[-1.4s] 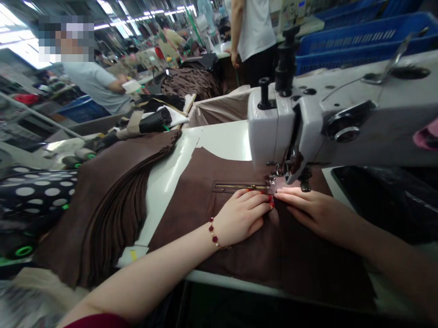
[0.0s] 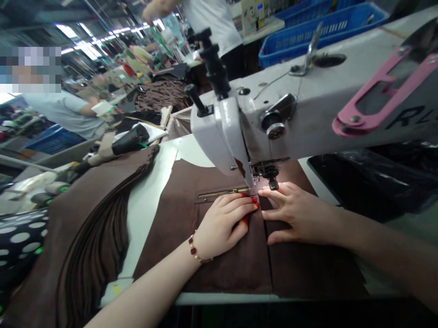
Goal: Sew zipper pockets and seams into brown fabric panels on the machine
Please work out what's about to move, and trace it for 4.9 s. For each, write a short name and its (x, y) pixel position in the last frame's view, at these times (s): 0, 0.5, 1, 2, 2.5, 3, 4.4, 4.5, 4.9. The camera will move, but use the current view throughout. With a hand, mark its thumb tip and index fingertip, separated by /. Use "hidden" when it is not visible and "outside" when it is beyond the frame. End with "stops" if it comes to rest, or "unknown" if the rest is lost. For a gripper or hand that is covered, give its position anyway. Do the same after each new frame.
brown fabric panel with zipper pocket: (252, 235) (252, 238) (254, 237) (249, 223) (249, 224) (246, 217) (232, 206) stops
left hand: (246, 220)/(260, 209) (250, 223)/(258, 211) (251, 224)/(257, 207) (248, 212)/(254, 197) (245, 214)/(255, 204) (245, 208)/(254, 199) (250, 222)/(256, 211) (251, 225)/(256, 213) (264, 279)/(267, 248)
right hand: (271, 241)/(256, 216) (279, 225)/(258, 214) (274, 210)/(256, 198) (270, 197)/(256, 189) (269, 204)/(257, 188) (268, 197)/(257, 187) (272, 238)/(260, 225) (278, 233)/(262, 224) (278, 225)/(258, 216)

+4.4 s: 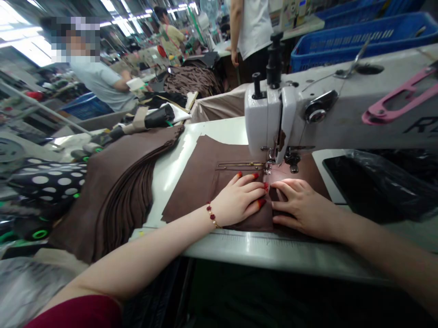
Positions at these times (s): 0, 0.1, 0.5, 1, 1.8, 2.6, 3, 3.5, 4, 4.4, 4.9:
small dark woven label: hidden hidden hidden hidden hidden hidden hidden hidden hidden (432, 160) (287, 208)
left hand: (261, 201)/(267, 195) (261, 203)/(266, 196) (266, 246)/(272, 225) (270, 261)/(272, 239) (266, 224)/(269, 198) (264, 220)/(268, 198) (262, 219)/(268, 198) (263, 219)/(269, 197) (264, 220)/(269, 198) (265, 220)/(269, 198) (268, 225)/(269, 199)
right hand: (277, 218)/(268, 207) (284, 214)/(270, 206) (284, 209)/(268, 199) (292, 222)/(270, 215) (295, 226)/(272, 219) (411, 174)/(407, 170) (393, 155)/(391, 163) (398, 157)/(397, 161) (421, 162)/(420, 162) outside (295, 204)/(300, 210)

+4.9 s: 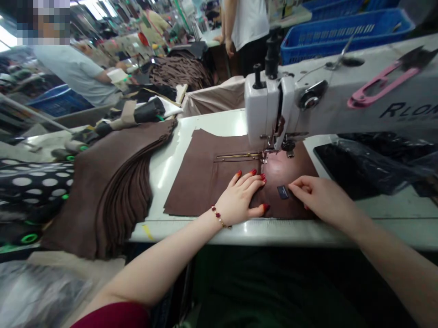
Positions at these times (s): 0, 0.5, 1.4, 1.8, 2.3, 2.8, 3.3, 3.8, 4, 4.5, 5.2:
small dark woven label: (283, 192) (275, 190) (271, 191) (271, 190) (271, 192) stops
right hand: (290, 187)/(294, 193) (295, 203)/(276, 194) (288, 204)/(272, 194) (287, 204)/(268, 193) (289, 204)/(271, 196) (289, 204)/(269, 198) (288, 204)/(271, 196) (286, 203)/(270, 193) (287, 203)/(270, 192) (287, 211)/(269, 204) (287, 208)/(270, 198)

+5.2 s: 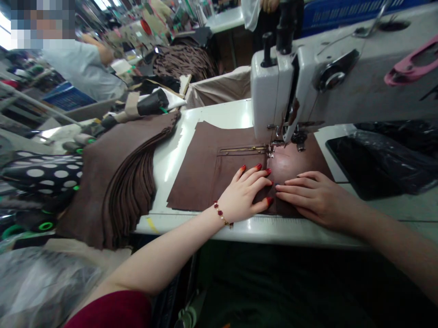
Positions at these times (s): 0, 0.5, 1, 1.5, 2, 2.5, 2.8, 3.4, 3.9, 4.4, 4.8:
brown fabric panel with zipper pocket: (250, 170) (250, 170) (250, 169) (251, 170) (251, 171) (249, 168) (249, 162) (249, 149) stops
small dark woven label: (276, 190) (276, 189) (276, 189) (277, 189) (278, 184) (278, 184) (278, 184) (275, 164) stops
left hand: (269, 200)/(272, 186) (269, 200)/(273, 185) (270, 201)/(273, 188) (270, 204)/(273, 188) (272, 207)/(273, 188) (272, 205)/(272, 186) (272, 196)/(272, 178) (269, 179)/(270, 164) (267, 178)/(272, 169) stops
right hand: (294, 206)/(276, 195) (295, 202)/(276, 192) (297, 203)/(278, 192) (296, 204)/(278, 193) (290, 191)/(277, 176) (286, 186)/(274, 171) (286, 179)/(275, 165) (283, 164)/(274, 154) (288, 172)/(274, 167) stops

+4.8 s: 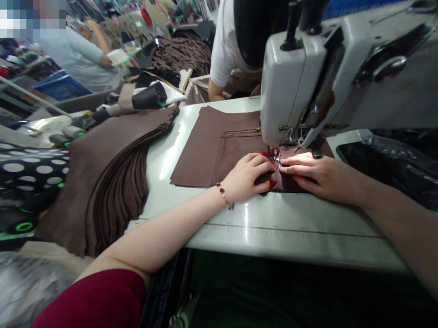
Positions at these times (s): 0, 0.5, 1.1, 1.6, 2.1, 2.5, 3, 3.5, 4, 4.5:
left hand: (271, 182)/(278, 173) (269, 179)/(278, 176) (271, 176)/(278, 170) (271, 175)/(278, 169) (266, 168)/(276, 163) (261, 167)/(276, 163) (264, 171)/(276, 167) (265, 176)/(276, 171) (266, 177)/(277, 174) (264, 177)/(277, 175)

